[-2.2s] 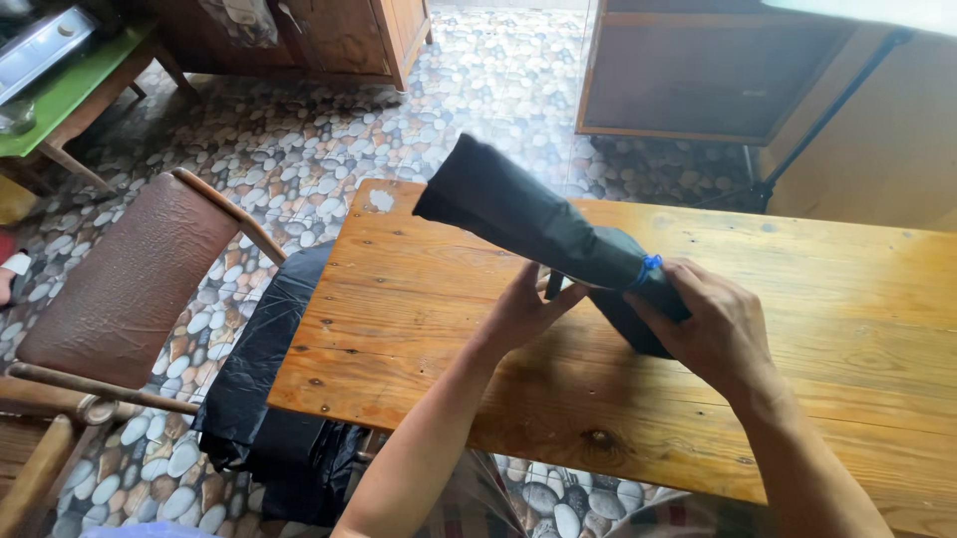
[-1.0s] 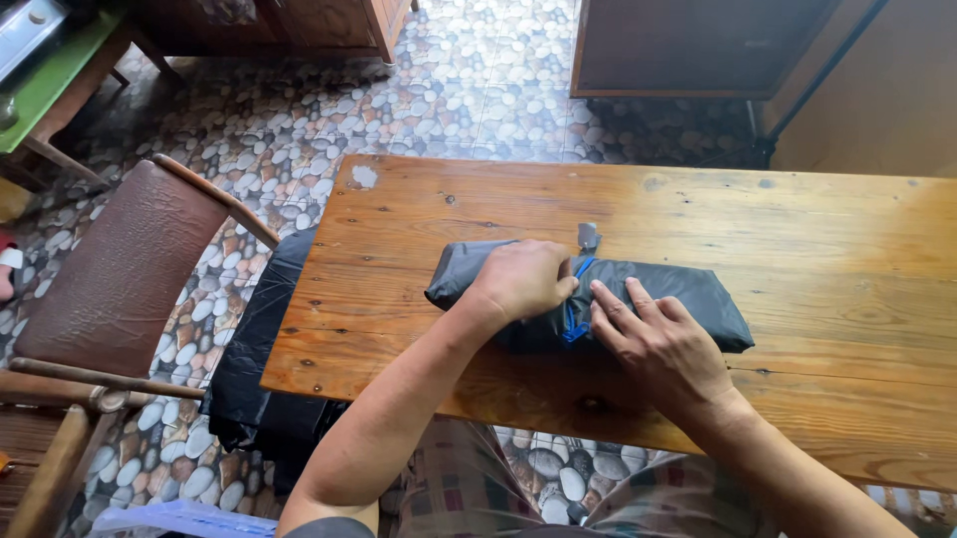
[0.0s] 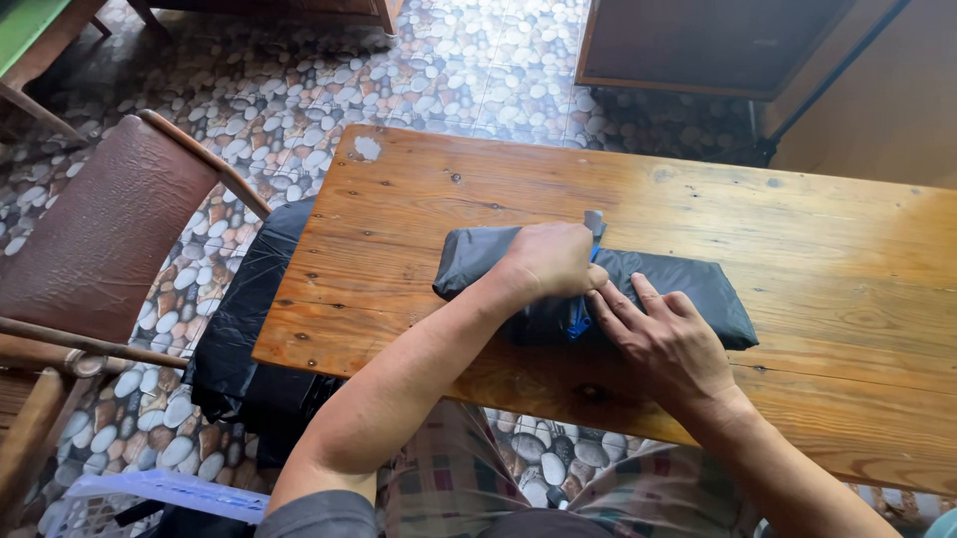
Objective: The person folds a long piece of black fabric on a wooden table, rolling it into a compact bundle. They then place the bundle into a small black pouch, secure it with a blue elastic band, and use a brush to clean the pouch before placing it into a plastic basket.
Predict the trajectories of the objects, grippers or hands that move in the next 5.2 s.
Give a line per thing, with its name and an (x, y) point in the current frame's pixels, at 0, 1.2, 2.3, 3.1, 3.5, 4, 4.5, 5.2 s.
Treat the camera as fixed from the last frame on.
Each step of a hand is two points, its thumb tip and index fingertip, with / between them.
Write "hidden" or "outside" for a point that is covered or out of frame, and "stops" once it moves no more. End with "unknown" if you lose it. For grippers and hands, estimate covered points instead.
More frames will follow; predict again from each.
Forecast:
black pouch with blue zipper: (493, 260) (560, 150) (512, 139) (521, 149) (530, 160) (480, 222) (480, 234) (546, 164)
folded black fabric bundle: (677, 302) (609, 327) (596, 302) (621, 305) (665, 305) (670, 338) (682, 349) (700, 320)
left hand: (597, 274)/(577, 266) (570, 259)/(547, 238) (534, 234)/(521, 206) (551, 260)/(546, 224) (547, 270)/(543, 241) (586, 324)/(602, 259) (587, 337)/(613, 277) (621, 273)/(603, 183)
right hand: (625, 328)/(593, 295) (605, 295)/(624, 253) (680, 347)/(648, 290) (629, 340)/(641, 312) (672, 326)/(696, 301) (689, 365)/(705, 328) (703, 372)/(718, 335) (704, 328)/(721, 303)

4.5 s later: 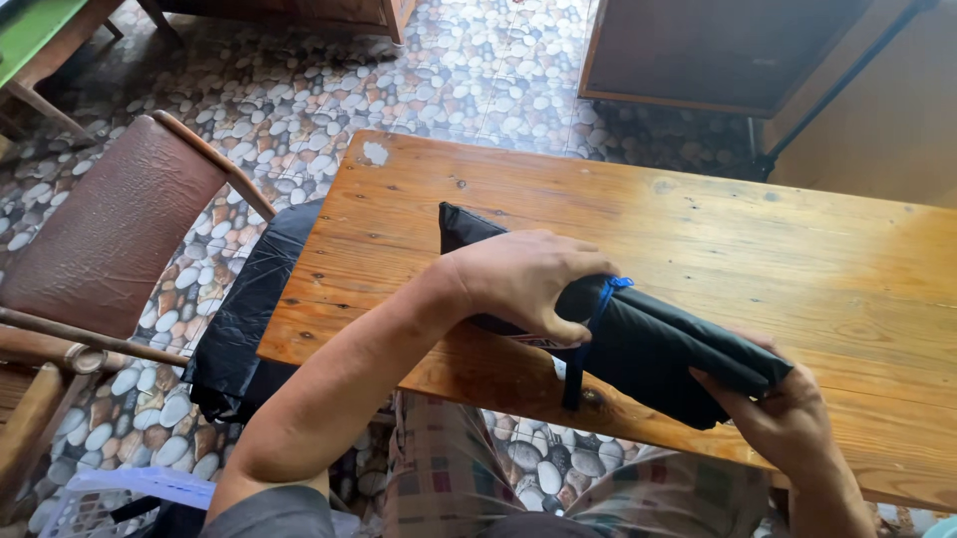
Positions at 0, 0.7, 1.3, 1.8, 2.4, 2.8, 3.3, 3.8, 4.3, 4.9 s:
black pouch with blue zipper: (486, 239) (552, 173) (581, 179) (607, 217) (612, 222) (638, 251) (624, 270) (582, 239) (607, 241) (701, 317)
folded black fabric bundle: (680, 356) (698, 327) (667, 333) (681, 343) (678, 353) (687, 364) hidden hidden hidden (718, 265)
left hand: (588, 341)/(615, 283) (623, 278)/(607, 192) (606, 268)/(567, 212) (633, 314)/(605, 263) (630, 323)/(600, 264) (622, 324)/(602, 277) (632, 321)/(598, 283) (601, 277)/(565, 260) (610, 267)/(640, 278) (697, 299)/(713, 261)
right hand: (701, 379)/(715, 343) (702, 336)/(719, 312) (673, 342)/(697, 315) (674, 328)/(696, 303) (642, 353)/(650, 331) (650, 348)/(650, 336) (632, 357)/(640, 335) (647, 323)/(642, 290) (664, 279)/(676, 270) (734, 297)/(731, 272)

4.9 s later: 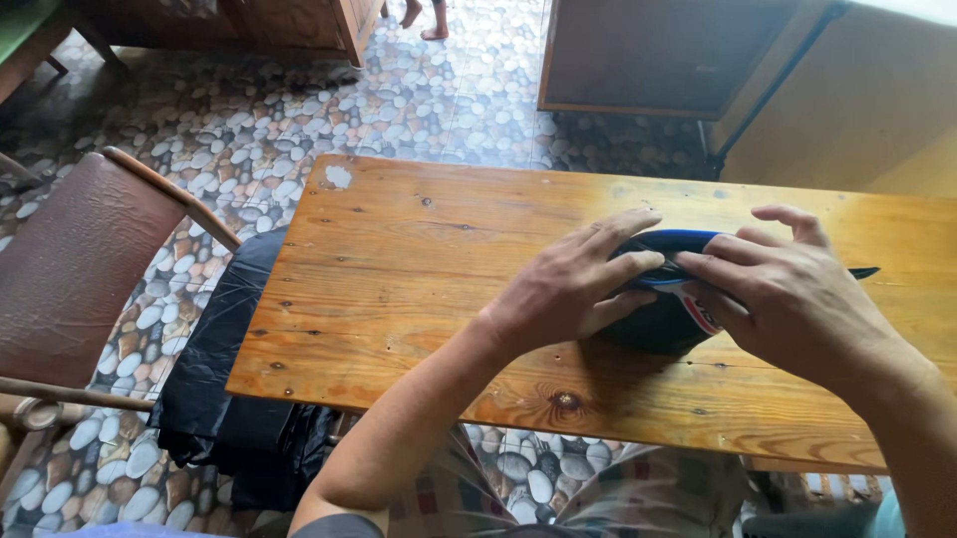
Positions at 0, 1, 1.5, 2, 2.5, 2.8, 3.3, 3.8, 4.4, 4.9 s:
folded black fabric bundle: (668, 260) (673, 266) (677, 261) (674, 266) (686, 267) (694, 267) (706, 268) (706, 268) (686, 267) (675, 266)
left hand: (652, 294)/(663, 257) (642, 291)/(644, 272) (646, 283)/(638, 274) (650, 282)/(640, 271) (671, 285)/(677, 266) (669, 282)/(673, 272) (668, 284)/(675, 271) (672, 283)/(686, 269) (655, 288)/(650, 276) (656, 289)/(653, 272)
right hand: (686, 289)/(681, 266) (678, 303)/(685, 267) (690, 303)/(695, 289) (687, 299)/(698, 291) (691, 294)/(695, 284) (709, 301)/(707, 270) (726, 307)/(735, 280) (723, 296)/(741, 298) (724, 299)/(742, 306) (688, 300)/(694, 283)

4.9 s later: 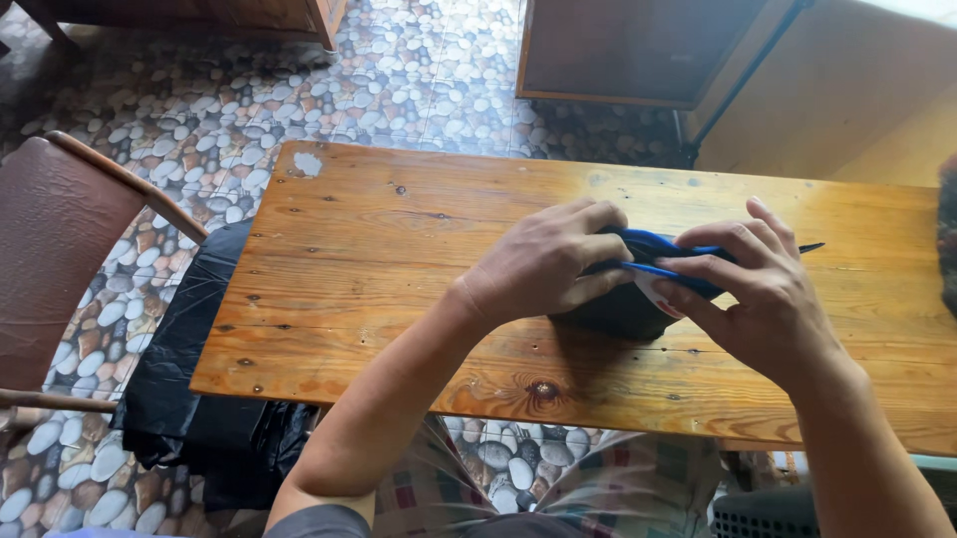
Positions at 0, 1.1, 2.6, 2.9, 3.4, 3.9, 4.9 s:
black pouch with blue zipper: (622, 302) (610, 302) (602, 297) (598, 297) (578, 300) (581, 305) (591, 291)
folded black fabric bundle: (646, 254) hidden hidden hidden hidden hidden (686, 236)
left hand: (627, 278)/(624, 261) (614, 277)/(605, 260) (602, 275)/(600, 223) (600, 264)/(602, 244) (600, 264)/(600, 244) (600, 266)/(597, 247) (589, 251)/(599, 241)
right hand: (659, 288)/(665, 271) (635, 275)/(639, 253) (625, 264)/(630, 256) (625, 263)/(630, 257) (575, 279)/(574, 240) (571, 266)/(560, 262) (575, 251)/(596, 242)

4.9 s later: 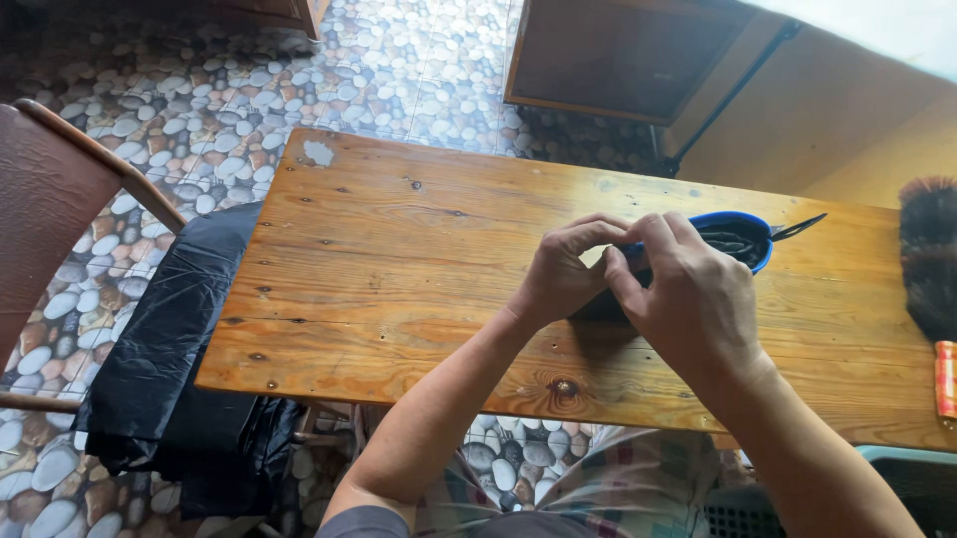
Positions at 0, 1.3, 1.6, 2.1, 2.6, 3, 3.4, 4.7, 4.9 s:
black pouch with blue zipper: (628, 291) (689, 252) (614, 294) (620, 290) (611, 292) (647, 296) (661, 301) (648, 306) (654, 310)
folded black fabric bundle: (725, 242) (733, 243) (737, 239) (715, 244) (691, 250) hidden hidden hidden hidden
left hand: (624, 254)/(637, 244) (609, 257)/(628, 256) (628, 250)/(637, 233) (628, 258)/(631, 233) (585, 260)/(591, 239) (665, 305)/(676, 253) (676, 296)/(673, 268) (657, 271)/(665, 251) (664, 282)/(675, 262)
right hand: (617, 253)/(638, 245) (611, 256)/(623, 247) (627, 252)/(641, 242) (660, 251)/(660, 231) (679, 286)/(698, 233) (671, 302)/(688, 256) (680, 297)/(687, 276) (675, 282)/(684, 268) (674, 286)/(684, 271)

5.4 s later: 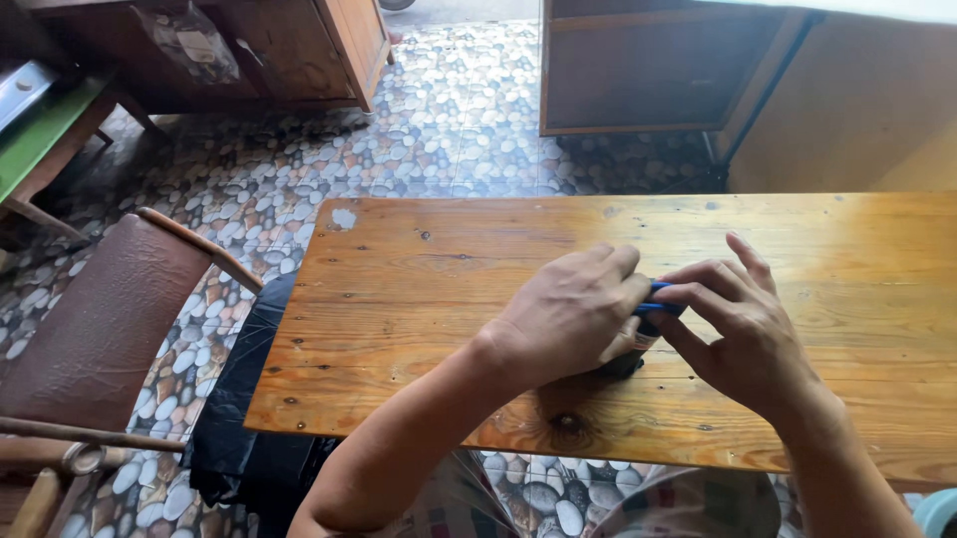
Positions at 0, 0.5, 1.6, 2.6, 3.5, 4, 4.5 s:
black pouch with blue zipper: (625, 347) (628, 342) (622, 336) (604, 332) (622, 353) (598, 328) (586, 296)
left hand: (640, 327)/(632, 303) (656, 320)/(644, 286) (628, 307)/(638, 279) (584, 286)/(602, 284) (662, 283)/(670, 286) (585, 324)/(573, 264) (562, 276)/(559, 250)
right hand: (652, 314)/(656, 306) (661, 320)/(667, 259) (642, 306)/(648, 282) (646, 304)/(649, 290) (645, 312)/(667, 248) (647, 315)/(650, 276) (655, 271)/(662, 275)

